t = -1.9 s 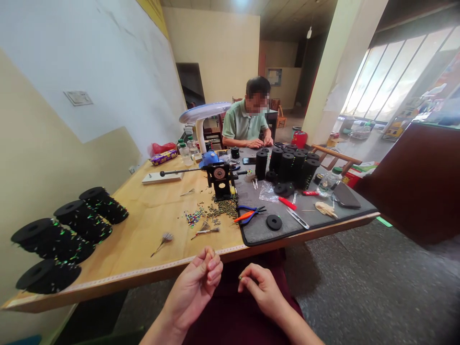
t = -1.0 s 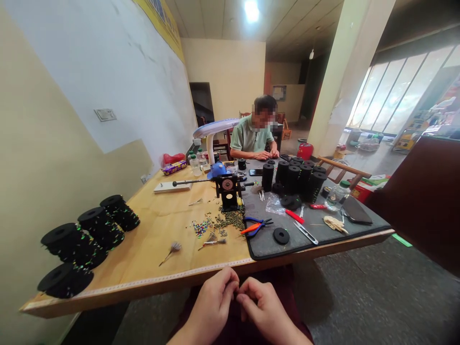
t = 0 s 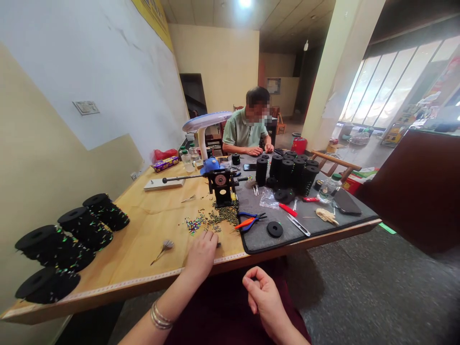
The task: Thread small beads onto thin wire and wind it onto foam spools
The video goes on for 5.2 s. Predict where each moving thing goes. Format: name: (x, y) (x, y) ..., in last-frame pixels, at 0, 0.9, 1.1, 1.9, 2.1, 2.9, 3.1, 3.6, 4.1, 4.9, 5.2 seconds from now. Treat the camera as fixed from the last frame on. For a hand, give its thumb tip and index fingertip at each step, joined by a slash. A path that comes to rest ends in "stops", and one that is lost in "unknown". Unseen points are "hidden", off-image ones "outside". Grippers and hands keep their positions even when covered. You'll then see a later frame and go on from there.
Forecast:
dark wire bundle with white stem: (216, 245) (233, 301) (233, 301) (230, 296) (230, 296) (229, 298) (229, 297) (229, 297) (229, 297) (230, 301) (232, 302)
left hand: (212, 243)/(216, 246) (240, 288)/(232, 296) (240, 287)/(231, 296) (236, 284)/(233, 288) (235, 283)/(231, 287) (236, 284)/(232, 289) (235, 283)/(232, 288) (237, 285)/(232, 290) (236, 283)/(232, 289) (239, 288)/(234, 294) (241, 290)/(236, 297)
right hand: (244, 276)/(246, 282) (234, 283)/(239, 290) (235, 282)/(239, 290) (238, 280)/(242, 289) (237, 284)/(242, 294) (235, 284)/(241, 294) (235, 285)/(241, 295) (235, 285)/(241, 296) (235, 285)/(241, 296) (236, 282)/(239, 290) (237, 282)/(239, 290)

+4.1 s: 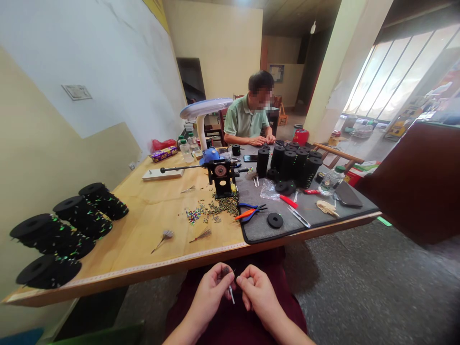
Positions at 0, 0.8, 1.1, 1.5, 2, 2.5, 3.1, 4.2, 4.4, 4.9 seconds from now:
dark wire bundle with white stem: (229, 285) (230, 289) (233, 290) (232, 285) (230, 285) (227, 283) (226, 284) (221, 286) (218, 285) (218, 278)
left hand: (236, 272)/(232, 277) (240, 277)/(234, 282) (242, 278)/(236, 284) (238, 273)/(235, 278) (240, 281)/(238, 283) (240, 279)/(238, 284) (240, 280)/(238, 286) (240, 276)/(241, 275) (238, 272)/(237, 278) (236, 273)/(234, 282)
right hand: (236, 274)/(241, 284) (237, 271)/(239, 278) (238, 271)/(240, 278) (238, 268)/(240, 277) (243, 264)/(244, 273) (240, 268)/(243, 275) (240, 270)/(243, 276) (243, 279)/(245, 282) (241, 281)/(244, 283) (231, 278)/(232, 277)

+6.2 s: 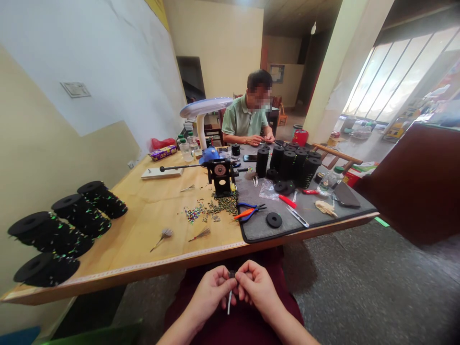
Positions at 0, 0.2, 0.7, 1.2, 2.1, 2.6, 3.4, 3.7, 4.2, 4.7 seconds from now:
dark wire bundle with white stem: (231, 291) (231, 292) (231, 292) (228, 285) (226, 282) (221, 279) (221, 279) (221, 279) (224, 284) (226, 283)
right hand: (235, 271)/(239, 278) (233, 271)/(238, 277) (233, 274)/(238, 279) (237, 270)/(241, 279) (234, 274)/(239, 283) (236, 274)/(240, 283) (236, 276)/(239, 284) (236, 275)/(240, 284) (237, 271)/(238, 278) (242, 266)/(244, 273)

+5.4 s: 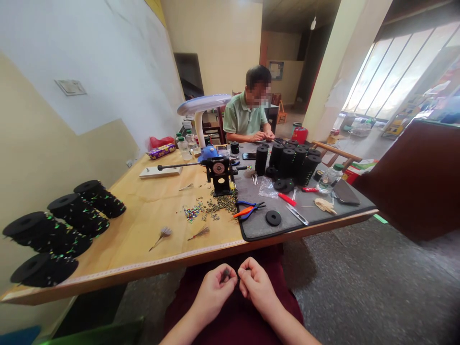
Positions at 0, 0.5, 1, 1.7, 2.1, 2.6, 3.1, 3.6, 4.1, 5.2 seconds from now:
dark wire bundle with white stem: (225, 277) (219, 274) (212, 283) (215, 274) (218, 257) (219, 232) (216, 235) stops
wire bundle with fluffy gray head: (162, 236) (162, 236) (162, 236) (162, 236) (162, 236) (162, 236) (162, 236) (162, 236) (162, 236) (221, 283)
left hand: (238, 278)/(235, 284) (233, 267)/(232, 270) (230, 275)/(228, 274) (231, 267)/(228, 276) (227, 256)/(226, 261) (220, 235)/(221, 222) (206, 217)/(206, 219) (204, 218)/(208, 219) (157, 220)/(157, 220) (224, 297)/(223, 298)
right hand: (238, 266)/(242, 274) (234, 285)/(238, 289) (237, 273)/(241, 279) (231, 274)/(232, 276) (233, 269)/(239, 278) (241, 265)/(245, 273) (250, 254)/(253, 263) (256, 244)/(258, 252) (246, 259)/(250, 265) (228, 284)/(232, 285)

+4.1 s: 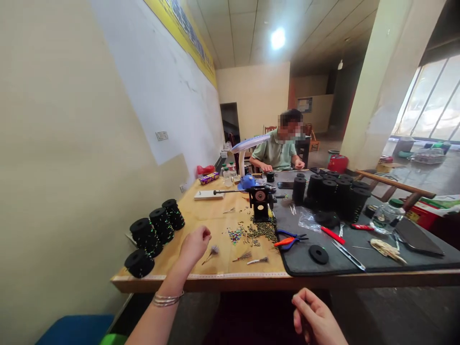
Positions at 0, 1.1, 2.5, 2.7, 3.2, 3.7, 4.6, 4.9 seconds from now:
wire bundle with fluffy gray head: (211, 253) (267, 315) (256, 312) (256, 311) (256, 310) (260, 316) (257, 319) (258, 320)
thin wire with small beads: hidden hidden (271, 315) (270, 314) (271, 315) (274, 318) (277, 325) (277, 324)
left hand: (211, 237)/(211, 237) (275, 327)/(272, 331) (272, 314)/(268, 323) (271, 313)/(268, 320) (271, 313)/(268, 316) (272, 318)/(269, 325) (275, 328)/(270, 317) (275, 332)/(272, 328)
right hand: (293, 292)/(296, 305) (279, 312)/(280, 321) (273, 329)/(278, 339) (272, 330)/(277, 340) (270, 329)/(275, 338) (275, 322)/(276, 330) (283, 311)/(288, 324) (282, 313)/(288, 325)

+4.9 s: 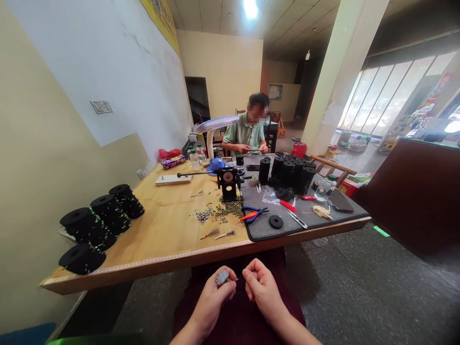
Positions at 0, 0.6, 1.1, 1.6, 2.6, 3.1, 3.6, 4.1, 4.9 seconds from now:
wire bundle with fluffy gray head: (222, 279) (218, 280) (214, 279) (216, 267) (179, 235) stops
silver thread snips: (298, 219) (298, 219) (298, 219) (298, 219) (298, 219) (298, 219) (298, 217) (251, 261) (248, 263)
thin wire with small beads: (239, 278) hidden hidden hidden (247, 259) (243, 270) (239, 283) (242, 288) hidden
left hand: (237, 283)/(234, 282) (237, 279)/(236, 284) (228, 284)/(225, 287) (235, 269)/(231, 276) (247, 259)/(248, 261) (246, 259)/(245, 264) (240, 255)/(237, 264) (247, 264)/(242, 274) (249, 268)/(244, 277)
right hand: (242, 268)/(247, 277) (233, 279)/(238, 284) (242, 280)/(242, 289) (240, 280)/(234, 280) (246, 260)/(248, 267) (275, 238)/(273, 239) (298, 222)/(297, 222) (252, 262)/(256, 269) (251, 264)/(255, 272)

